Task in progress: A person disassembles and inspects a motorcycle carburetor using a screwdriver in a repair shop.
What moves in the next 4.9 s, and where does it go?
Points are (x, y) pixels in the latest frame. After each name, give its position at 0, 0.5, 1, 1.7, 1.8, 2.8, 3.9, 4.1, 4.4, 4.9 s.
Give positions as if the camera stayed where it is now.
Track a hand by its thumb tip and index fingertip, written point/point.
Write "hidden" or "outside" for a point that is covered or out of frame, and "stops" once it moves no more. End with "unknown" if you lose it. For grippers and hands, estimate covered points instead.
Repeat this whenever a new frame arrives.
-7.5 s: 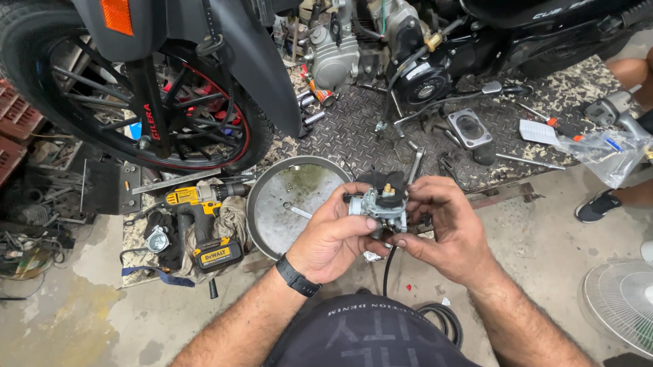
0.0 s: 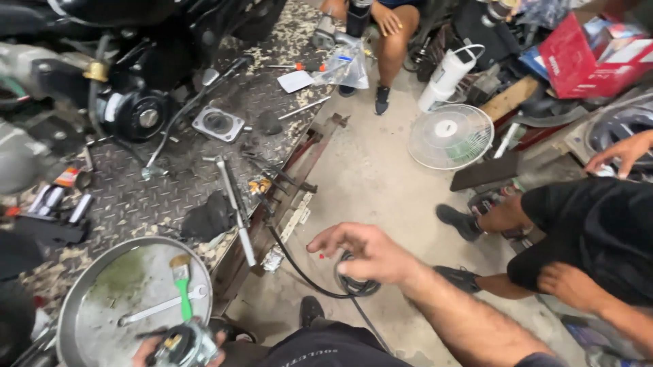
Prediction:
silver carburetor with black top: (184, 347) (190, 325) outside (166, 357) (167, 356) (176, 328) hidden hidden hidden (179, 314)
left hand: (191, 340)/(177, 326) (202, 356)/(175, 313) outside/(157, 343) (127, 351)/(183, 320) (123, 363)/(161, 337) (178, 359)/(148, 325) unknown
right hand: (338, 268)/(333, 254) (295, 298)/(288, 287) (397, 360)/(388, 354) (398, 359)/(395, 351) (400, 360)/(396, 352) (216, 319)/(201, 288) (375, 309)/(373, 298) (379, 316)/(379, 308) (464, 256)/(442, 251) (490, 221)/(455, 217)

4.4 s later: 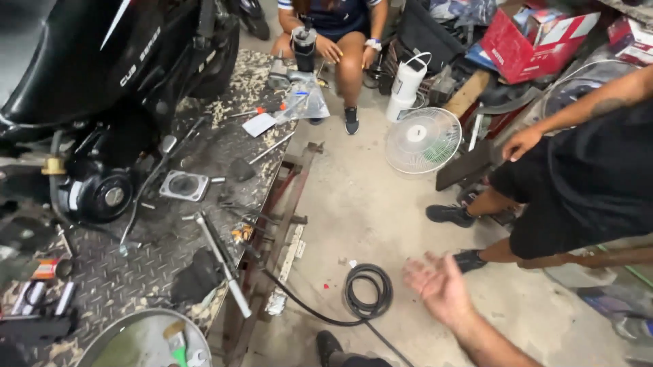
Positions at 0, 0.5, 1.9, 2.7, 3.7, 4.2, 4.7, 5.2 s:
right hand: (443, 258)/(424, 258) (454, 220)/(423, 223) outside unknown

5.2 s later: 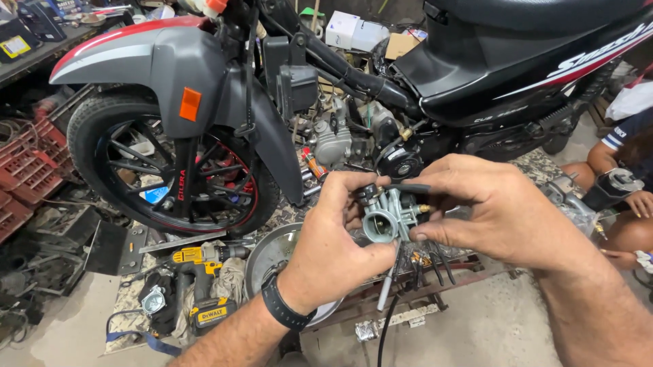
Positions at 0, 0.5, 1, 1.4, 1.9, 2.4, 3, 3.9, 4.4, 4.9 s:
silver carburetor with black top: (391, 213) (396, 220) (390, 234) (375, 245) (362, 258) (320, 309) (245, 326) (286, 320) (292, 323) (299, 326)
left hand: (408, 247)/(378, 187) (387, 250)/(393, 191) (381, 243)/(380, 218) (364, 253)/(366, 231) (348, 265)/(351, 245) (311, 318)/(319, 292) (233, 337)/(243, 306) (292, 291)/(304, 317) unknown
right hand: (415, 241)/(399, 190) (412, 241)/(406, 196) (395, 245)/(393, 213) (391, 258)/(385, 224) (378, 266)/(373, 239) (331, 328)/(332, 293) (378, 360)/(381, 354) (476, 363)/(501, 350) outside outside

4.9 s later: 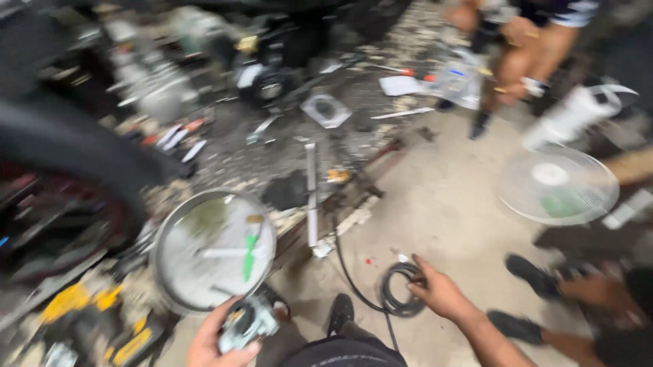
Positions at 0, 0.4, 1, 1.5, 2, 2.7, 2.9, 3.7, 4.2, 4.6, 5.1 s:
silver carburetor with black top: (221, 331) (226, 336) (222, 332) (218, 329) (221, 342) outside outside outside (90, 358) (180, 310) (197, 298)
screwdriver with orange and black handle: (151, 141) (151, 141) (151, 141) hidden hidden hidden hidden hidden (212, 291) hidden hidden
right hand: (411, 288)/(416, 256) (418, 254)/(427, 197) (432, 220)/(470, 190) (391, 289)/(403, 246) (369, 303)/(368, 261) (273, 243)/(267, 234) (214, 182)/(210, 174) (227, 149)/(218, 148) (304, 263)/(306, 259) (260, 302)/(257, 293) (236, 312)/(233, 311)

